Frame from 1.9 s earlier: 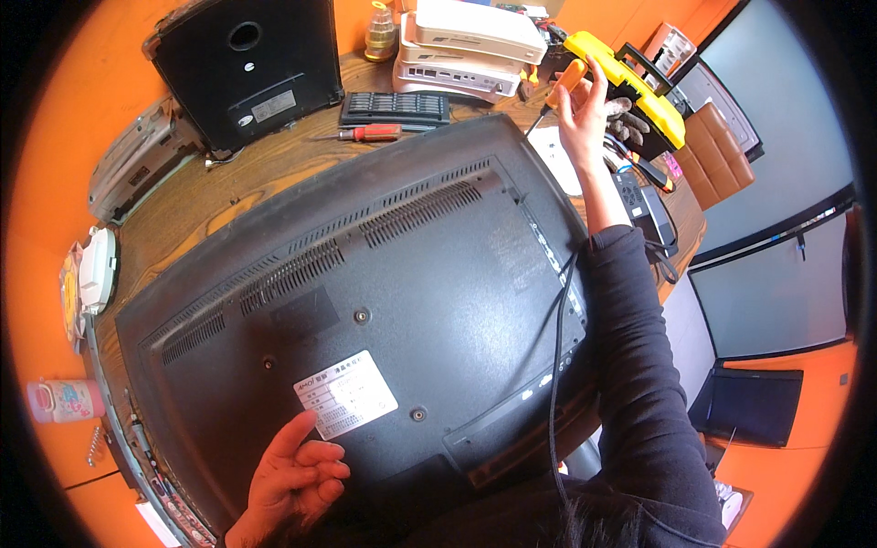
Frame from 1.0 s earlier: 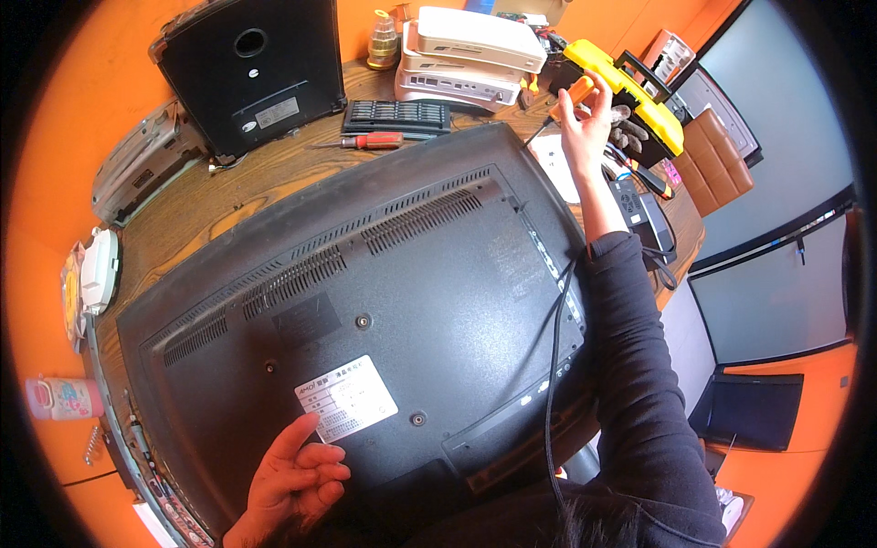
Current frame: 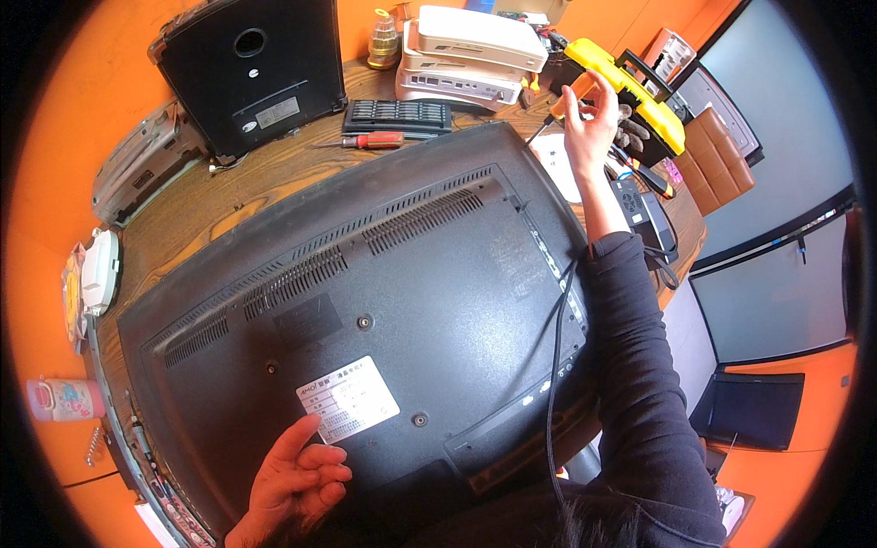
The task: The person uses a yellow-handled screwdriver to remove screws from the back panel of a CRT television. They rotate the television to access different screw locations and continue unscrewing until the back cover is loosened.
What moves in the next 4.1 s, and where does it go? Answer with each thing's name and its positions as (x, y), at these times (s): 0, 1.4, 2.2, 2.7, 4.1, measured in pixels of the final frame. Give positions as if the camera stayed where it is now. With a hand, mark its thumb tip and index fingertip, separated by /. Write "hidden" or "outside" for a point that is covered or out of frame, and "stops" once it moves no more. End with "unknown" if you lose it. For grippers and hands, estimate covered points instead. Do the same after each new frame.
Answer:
yellow-handled screwdriver: (559, 107) (560, 106) (563, 106) (563, 106) (359, 359)
right hand: (570, 89)/(593, 71) (568, 89)/(587, 73) (574, 92)/(595, 73) (570, 92)/(595, 73) (371, 330)/(374, 233)

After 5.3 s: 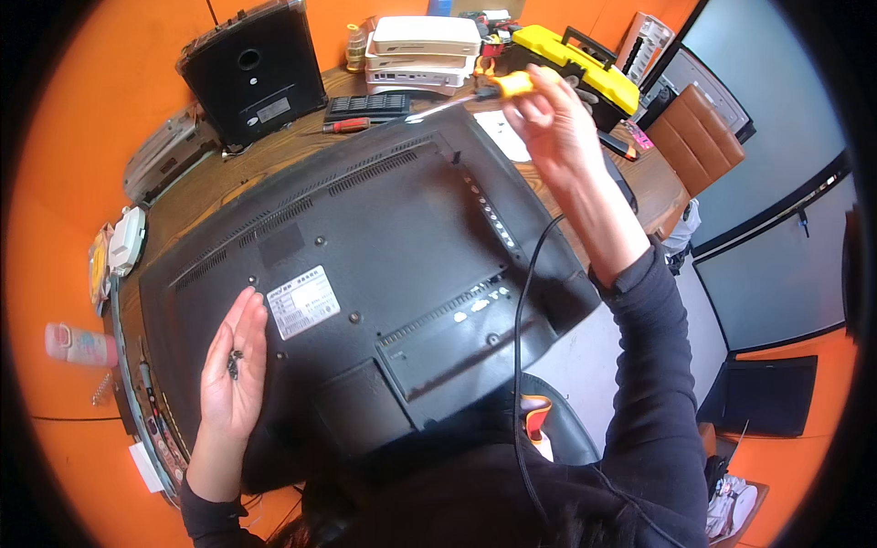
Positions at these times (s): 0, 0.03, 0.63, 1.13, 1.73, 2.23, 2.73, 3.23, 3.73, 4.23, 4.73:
yellow-handled screwdriver: (502, 88) (520, 93) (618, 189) (549, 128) (559, 122) (550, 119) (552, 126) (540, 115) stops
handful of small black screws: (233, 364) (232, 370) (375, 487) (365, 398) (359, 405) (361, 412) (364, 415) stops
left hand: (220, 324)/(239, 291) (219, 330)/(239, 296) (364, 475)/(354, 414) (359, 381)/(350, 328) (342, 376)/(330, 336) (343, 384)/(332, 346) (347, 390)/(334, 352) (348, 396)/(334, 356) stops
right hand: (533, 70)/(531, 67) (554, 80)/(551, 78) (641, 183)/(650, 178) (565, 114)/(586, 109) (553, 115)/(592, 98) (538, 117)/(577, 96) (543, 114)/(584, 103) (534, 114)/(563, 87) stops

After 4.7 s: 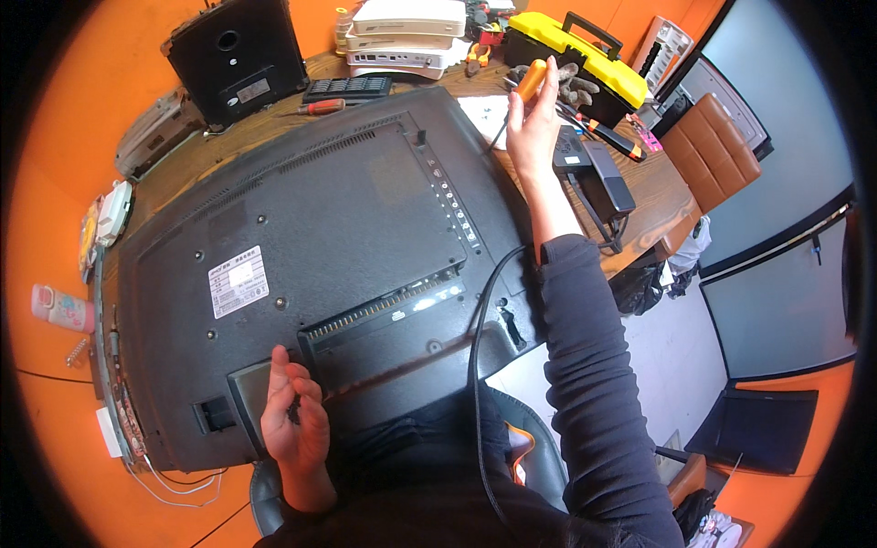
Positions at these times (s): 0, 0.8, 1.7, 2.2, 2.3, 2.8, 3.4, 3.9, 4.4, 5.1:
yellow-handled screwdriver: (521, 95) (526, 97) (525, 98) (528, 103) (530, 101) (531, 101) (523, 101) (530, 103) (559, 97) (487, 130)
right hand: (515, 94)/(551, 61) (524, 93)/(560, 62) (519, 99)/(554, 68) (517, 99)/(562, 73) (515, 99)/(562, 74) (520, 95)/(556, 75) (506, 97)/(553, 69) (521, 96)/(565, 75) (566, 87)/(616, 92) (487, 142)/(497, 137)

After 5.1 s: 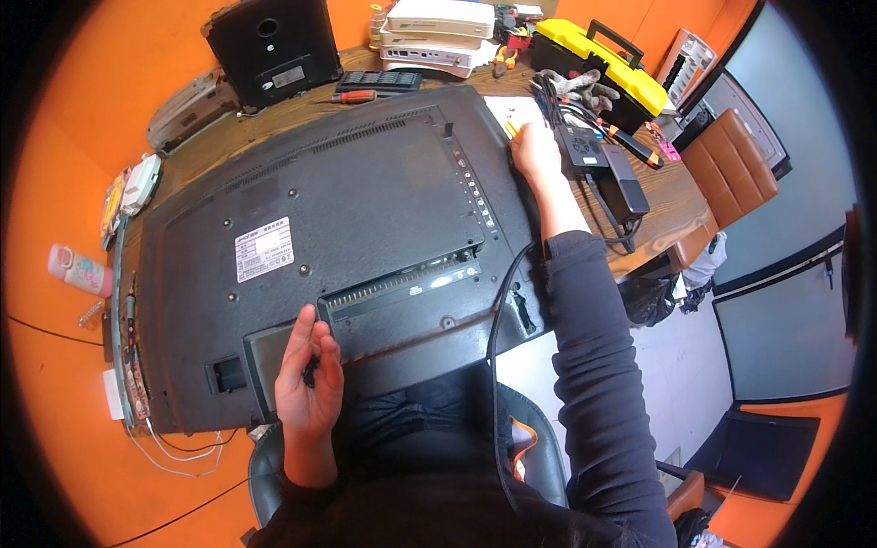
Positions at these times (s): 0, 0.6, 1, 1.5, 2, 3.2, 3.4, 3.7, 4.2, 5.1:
yellow-handled screwdriver: (511, 129) (503, 127) (508, 107) (382, 306) (687, 259) (488, 389) (526, 384) (660, 354) (662, 316) (642, 318)
handful of small black screws: (310, 371) (309, 374) (312, 368) (396, 343) (394, 347) (383, 370) (381, 370) hidden hidden (382, 377)
left hand: (297, 342)/(300, 302) (297, 345)/(304, 304) (300, 339)/(319, 295) (367, 291)/(405, 266) (387, 306)/(423, 259) (382, 338)/(400, 291) (374, 347)/(391, 299) (356, 350)/(374, 303) (350, 355)/(358, 305) (352, 352)/(379, 311)
right hand: (511, 140)/(520, 137) (515, 133)/(513, 127) (516, 117)/(513, 111) (383, 321)/(371, 295) (743, 220)/(695, 199) (494, 393)/(491, 381) (515, 396)/(518, 386) (656, 351)/(653, 350) (682, 314)/(672, 307) (680, 308)/(696, 287)

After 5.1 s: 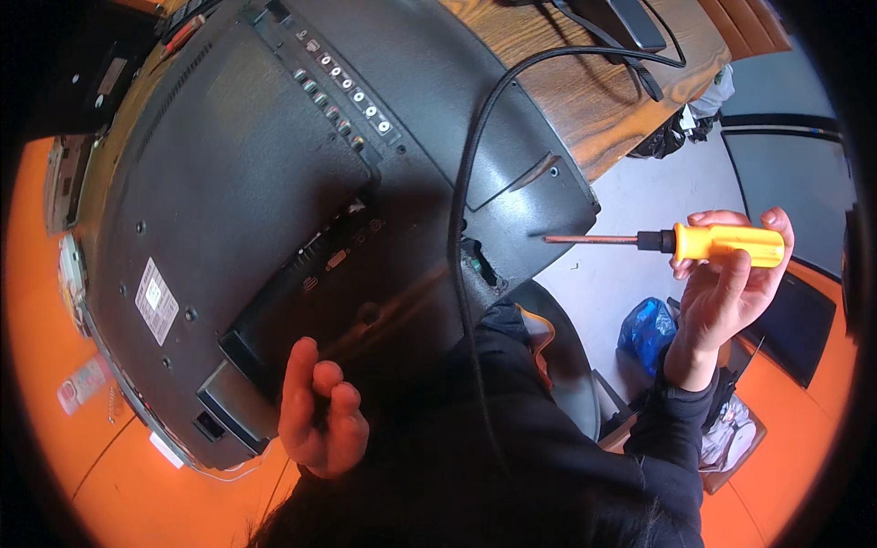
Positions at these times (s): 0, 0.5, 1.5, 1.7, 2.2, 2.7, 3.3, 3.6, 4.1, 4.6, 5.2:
yellow-handled screwdriver: (681, 242) (679, 258) (578, 316) (455, 387) (171, 455) (120, 426) (124, 437) (126, 430) (126, 422) (127, 418) (140, 431)
handful of small black screws: (321, 411) (330, 445) (344, 488) (355, 468) (345, 441) (342, 410) (352, 380) (349, 385) (343, 394) (336, 404) (329, 430)
left hand: (280, 390)/(282, 330) (257, 385)/(264, 388) (341, 473)/(341, 448) (348, 453)/(355, 434) (341, 436)/(338, 395) (339, 408)/(335, 372) (338, 369)/(346, 345) (340, 378)/(337, 346) (322, 396)/(325, 369) (330, 405)/(327, 370) (322, 429)/(325, 392)
right hand: (742, 249)/(762, 207) (748, 267)/(759, 221) (696, 386)/(753, 261) outside/(692, 481) (178, 477)/(114, 490) (123, 439)/(91, 461) (118, 464)/(83, 439) (118, 461)/(79, 423) (115, 447)/(82, 417) (115, 445)/(82, 413) (128, 461)/(86, 417)

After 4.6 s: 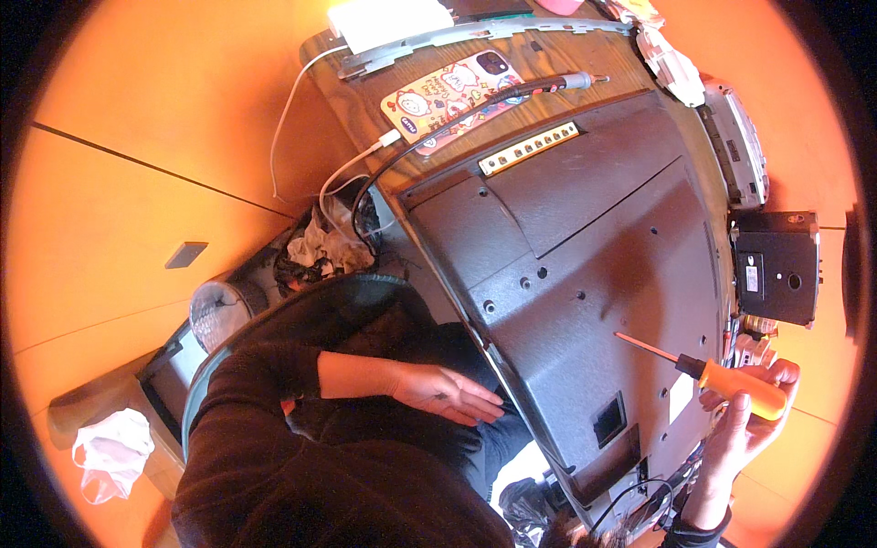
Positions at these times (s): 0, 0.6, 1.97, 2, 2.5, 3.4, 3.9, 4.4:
yellow-handled screwdriver: (713, 375) (701, 413) (697, 467) (696, 471) (671, 511) (688, 518) (680, 507) (679, 506)
handful of small black screws: (443, 397) (419, 402) (403, 395) (403, 395) (417, 417) (630, 439) (686, 434) hidden
left hand: (461, 407)/(500, 406) (448, 414)/(489, 413) (437, 416)/(466, 398) (438, 417)/(467, 397) (453, 410)/(456, 422) (563, 525)/(545, 537) (690, 442)/(686, 445) (690, 430)/(688, 428)
right hand: (740, 387)/(764, 375) (726, 430)/(753, 411) (711, 482)/(724, 479) (709, 486)/(721, 483) (682, 526)/(689, 524) (684, 528)/(681, 526) (678, 517)/(672, 519) (677, 518)/(671, 518)

